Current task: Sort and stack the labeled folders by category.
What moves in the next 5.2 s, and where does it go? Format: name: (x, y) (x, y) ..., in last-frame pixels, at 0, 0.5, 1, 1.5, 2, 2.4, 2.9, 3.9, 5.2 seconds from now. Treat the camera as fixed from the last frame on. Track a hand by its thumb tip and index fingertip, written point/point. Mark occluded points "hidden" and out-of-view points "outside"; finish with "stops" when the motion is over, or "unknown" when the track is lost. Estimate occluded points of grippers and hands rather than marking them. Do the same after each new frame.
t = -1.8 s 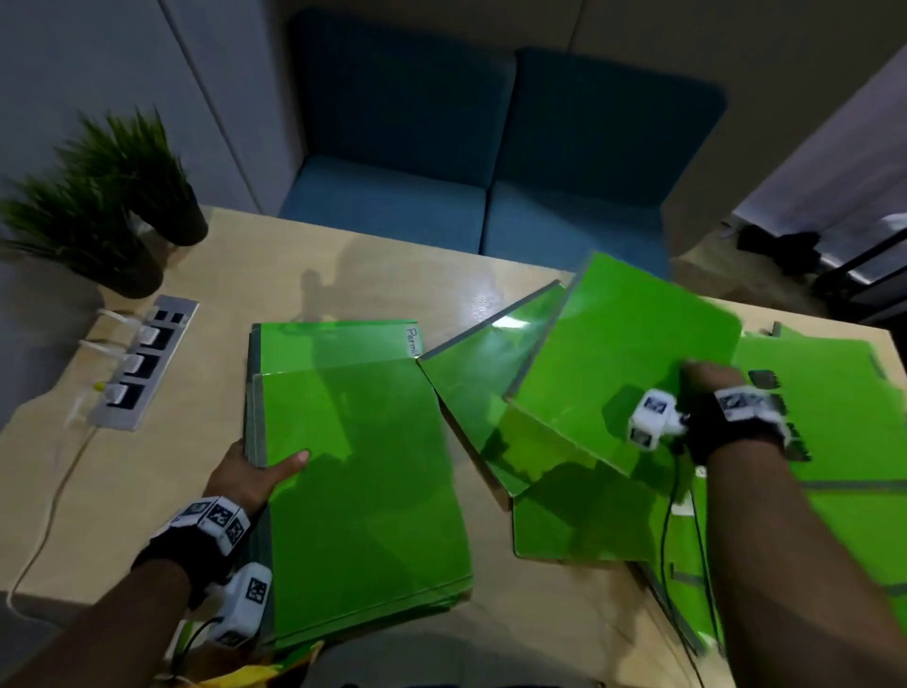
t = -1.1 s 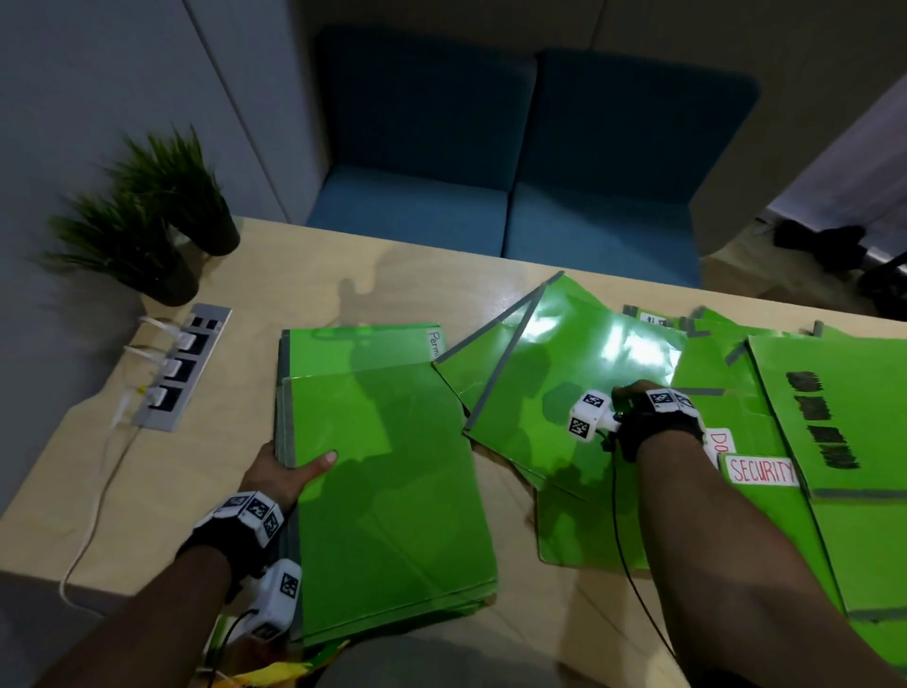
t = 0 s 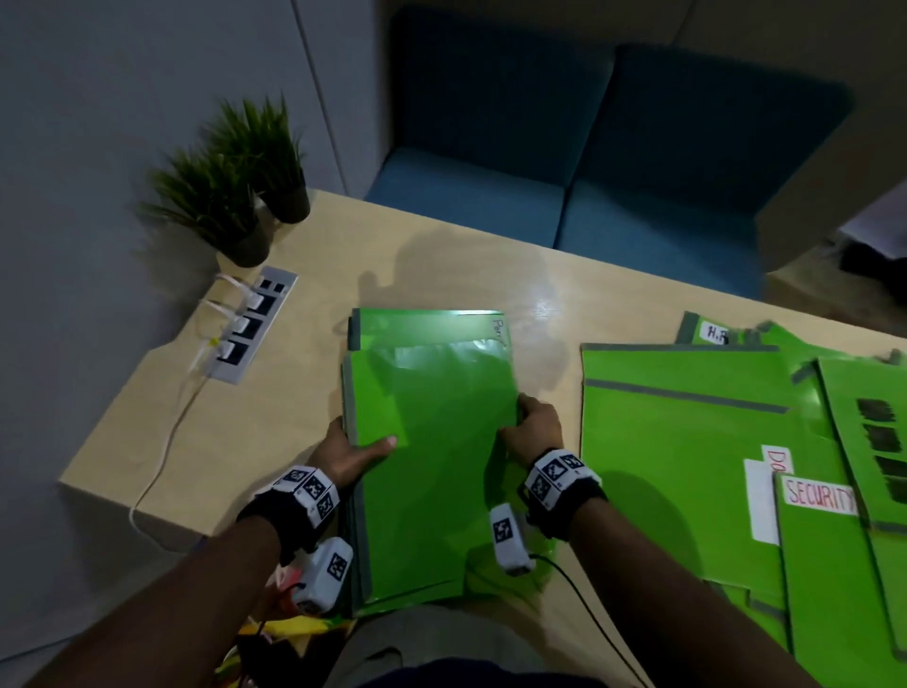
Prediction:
stack of green folders with Permit label: (432, 458) (451, 449) (449, 454) (449, 455) (435, 454) (441, 446) (483, 457) (503, 469) (499, 466)
bunch of plain green folders: (432, 471) (453, 464) (449, 469) (449, 469) (420, 466) hidden hidden hidden hidden
green folders labeled DOCUMENT: (680, 475) (706, 479) (683, 457) (704, 420) (663, 408) (516, 484) (528, 485) (587, 465) (595, 424)
left hand: (401, 435)/(358, 424) (408, 428)/(391, 412) (406, 432)/(387, 410) (402, 435)/(388, 413) (413, 427)/(382, 414) (409, 434)/(374, 413) (456, 433)/(406, 421) (478, 443)/(416, 390) (471, 434)/(426, 414)
right hand: (503, 433)/(514, 403) (624, 444)/(647, 402) (714, 432)/(798, 424) (741, 351)/(767, 355) (599, 275)/(590, 260) (535, 409)/(574, 377) (551, 426)/(568, 425) (497, 396)/(499, 366) (553, 360)/(560, 330)

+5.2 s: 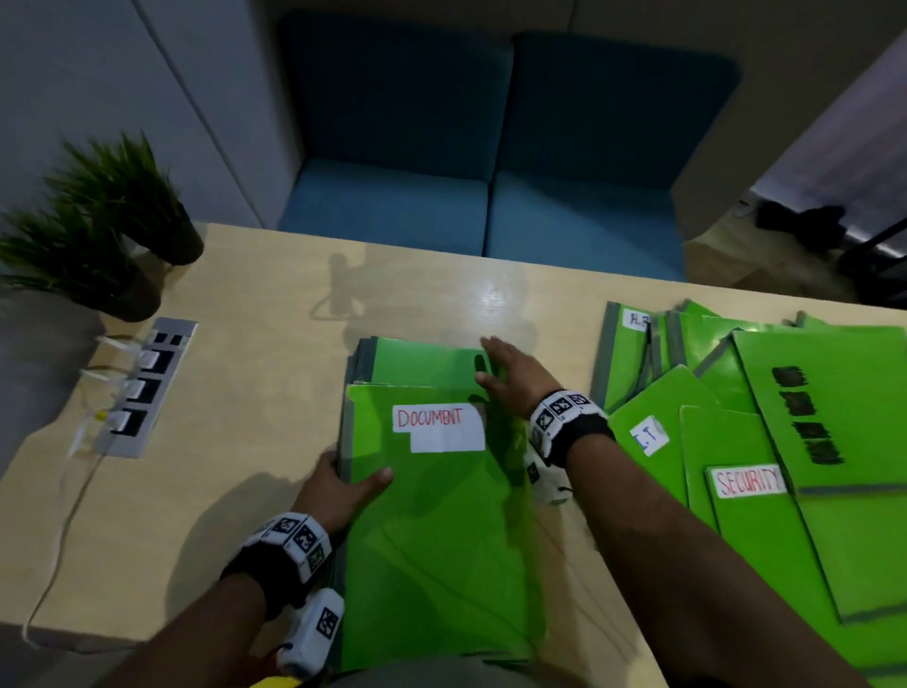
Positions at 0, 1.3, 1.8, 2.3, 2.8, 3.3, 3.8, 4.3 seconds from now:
green folders with blacked-out label: (836, 409) (691, 506) (766, 505) (758, 463) (746, 518) (735, 517) (700, 381) (481, 506)
left hand: (397, 472)/(355, 454) (403, 464)/(360, 462) (398, 461)/(354, 461) (398, 461)/(355, 458) (396, 461)/(353, 461) (396, 461)/(355, 461) (401, 464)/(355, 460) (384, 456)/(347, 454)
right hand: (479, 375)/(484, 342) (686, 465)/(720, 447) (753, 471)/(834, 479) (764, 445)/(796, 472) (745, 489)/(770, 427) (726, 478)/(754, 395) (756, 365)/(760, 351) (528, 480)/(557, 471)

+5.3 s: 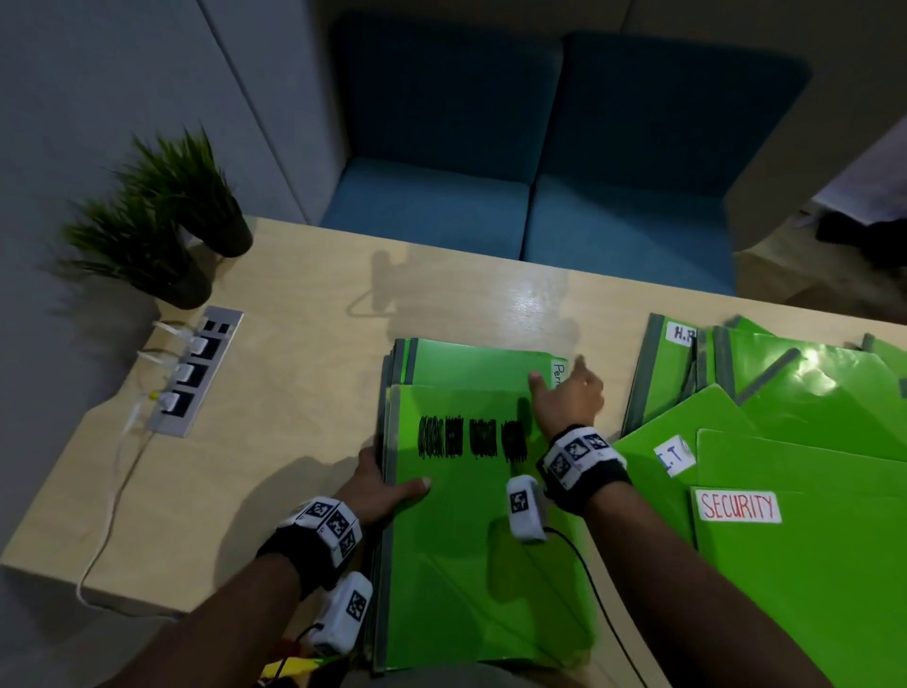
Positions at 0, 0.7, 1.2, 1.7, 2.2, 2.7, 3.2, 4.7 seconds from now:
stack of green folders with Permit label: (479, 499) (476, 507) (473, 507) (472, 506) (474, 504) (452, 502) (470, 501) (488, 510)
green folders with blacked-out label: (485, 522) (480, 522) (475, 523) (473, 522) (476, 520) (415, 515) hidden hidden
green folders labeled SECURITY: (801, 582) (801, 582) (794, 609) (788, 549) (774, 506) (525, 470) (474, 512) (478, 522)
green folders labeled I.T: (673, 468) (673, 468) (673, 468) (673, 468) (673, 468) (673, 468) (673, 468) (732, 570)
left hand: (431, 481)/(377, 442) (438, 465)/(397, 454) (432, 464)/(394, 459) (432, 463)/(398, 457) (431, 464)/(400, 457) (419, 450)/(389, 448) (424, 469)/(382, 447) (428, 481)/(419, 454)
right hand: (525, 376)/(571, 362) (678, 430)/(681, 407) (742, 548)/(753, 495) (768, 509)/(784, 437) (801, 463)/(818, 428) (597, 428)/(618, 445) (542, 457)/(573, 428) (758, 488)/(811, 487)

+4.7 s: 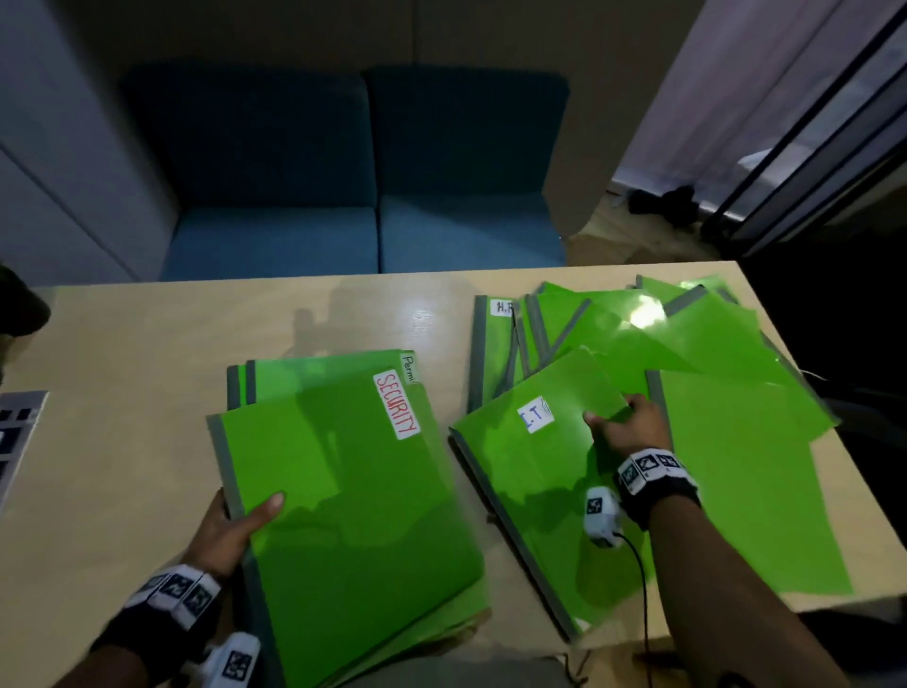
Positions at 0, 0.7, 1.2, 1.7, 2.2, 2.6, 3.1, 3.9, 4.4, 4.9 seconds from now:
stack of green folders with Permit label: (351, 511) (407, 332) (567, 423) (553, 429) (538, 429) (547, 434) (456, 491) (430, 503) (428, 513) (437, 509)
green folders labeled SECURITY: (354, 528) (431, 343) (600, 425) (576, 433) (527, 418) hidden hidden hidden hidden hidden
green folders labeled I.T: (564, 489) (701, 432) (705, 483) (777, 432) (608, 424) (559, 451) (468, 506) (438, 520) (437, 525) (449, 522)
bunch of plain green folders: (624, 340) (624, 340) (624, 340) (624, 340) (624, 340) (624, 340) (624, 340) (624, 340) (612, 407) (625, 391)
left hand: (281, 501)/(270, 479) (334, 341)/(344, 318) (533, 384)/(508, 372) (503, 398)/(491, 388) (523, 385)/(487, 393) (535, 403)/(493, 390) (403, 486)/(394, 468) (378, 495)/(355, 469) (363, 490)/(354, 470) (381, 490)/(361, 469)
right hand: (576, 416)/(618, 404) (774, 400)/(781, 416) (758, 451)/(808, 471) (856, 391)/(899, 371) (675, 383)/(701, 386) (608, 399)/(641, 374) (503, 429)/(523, 391) (490, 407)/(497, 365) (630, 403)/(685, 436) (661, 396)/(714, 401)

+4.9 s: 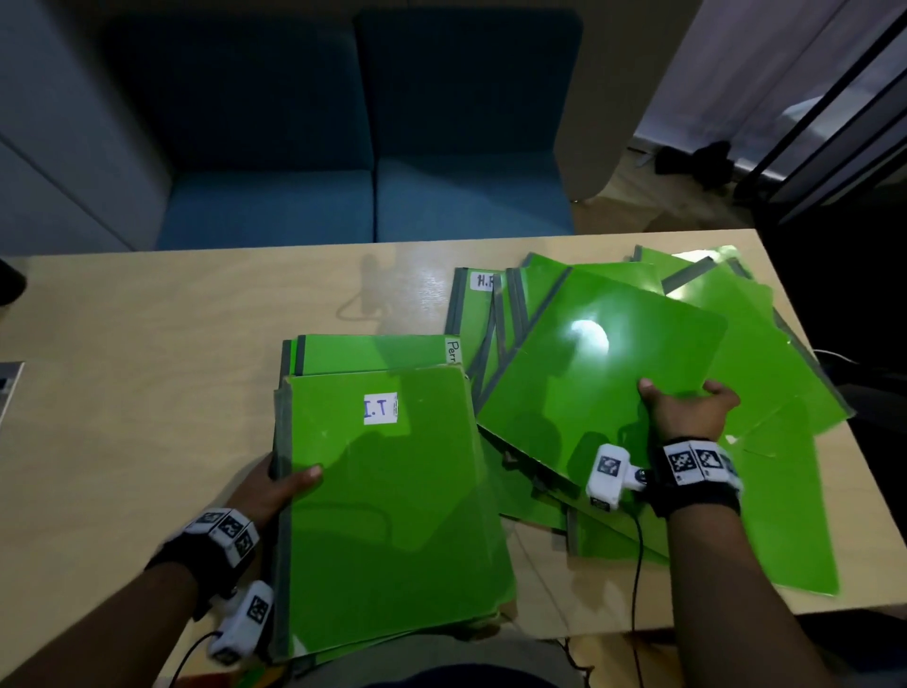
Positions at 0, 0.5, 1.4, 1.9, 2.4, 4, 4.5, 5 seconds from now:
bunch of plain green folders: (602, 376) (603, 361) (596, 270) (395, 491) (390, 503) (391, 510) (392, 507) (337, 517)
bunch of plain green folders: (758, 348) (758, 348) (758, 348) (758, 348) (758, 348) hidden (661, 418) (471, 429)
left hand: (326, 475)/(319, 450) (327, 469)/(313, 449) (322, 471)/(313, 446) (305, 464)/(305, 462) (307, 474)/(306, 449) (312, 459)/(304, 444) stops
right hand: (645, 382)/(704, 389) (619, 360)/(670, 366) (620, 305)/(649, 280) (460, 430)/(499, 423) (390, 403)/(407, 356) unknown

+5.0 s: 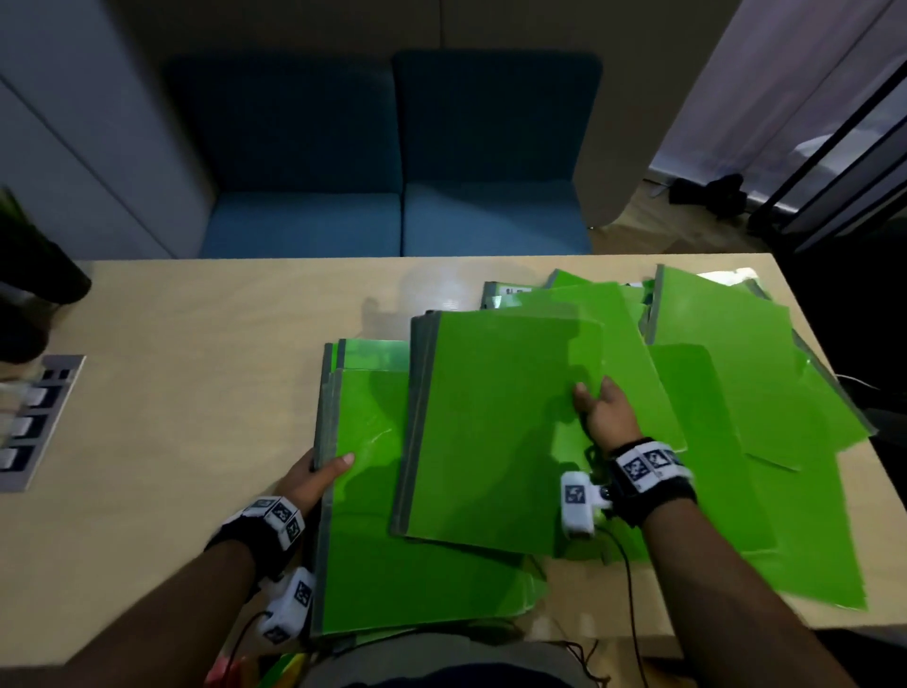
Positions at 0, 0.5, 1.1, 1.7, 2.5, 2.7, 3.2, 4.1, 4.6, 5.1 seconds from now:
bunch of plain green folders: (499, 433) (427, 481) (419, 487) (426, 498) (435, 505) (434, 504) (435, 504) hidden hidden hidden
bunch of plain green folders: (709, 440) (709, 440) (709, 440) (709, 440) (664, 484) (667, 486) (658, 457) (422, 494) (409, 480) (422, 490)
plain green folder: (624, 348) (624, 348) (624, 348) (577, 390) (565, 402) (565, 402) (565, 402) (565, 402) (565, 402) (582, 405)
left hand: (357, 450)/(345, 442) (357, 452)/(346, 451) (356, 459)/(343, 440) (358, 458)/(345, 445) (358, 453)/(346, 440) (353, 459)/(346, 444) (355, 457)/(344, 442) (351, 461)/(342, 449) (354, 462)/(346, 448) (364, 469)/(344, 446)
right hand: (572, 383)/(599, 379) (467, 385)/(480, 359) (444, 397)/(451, 370) (625, 387)/(657, 387) (687, 476)/(745, 466) (672, 457)/(732, 466) (717, 406)/(747, 404) (488, 387)/(511, 363) (454, 391)/(481, 371) (597, 403)/(671, 413)

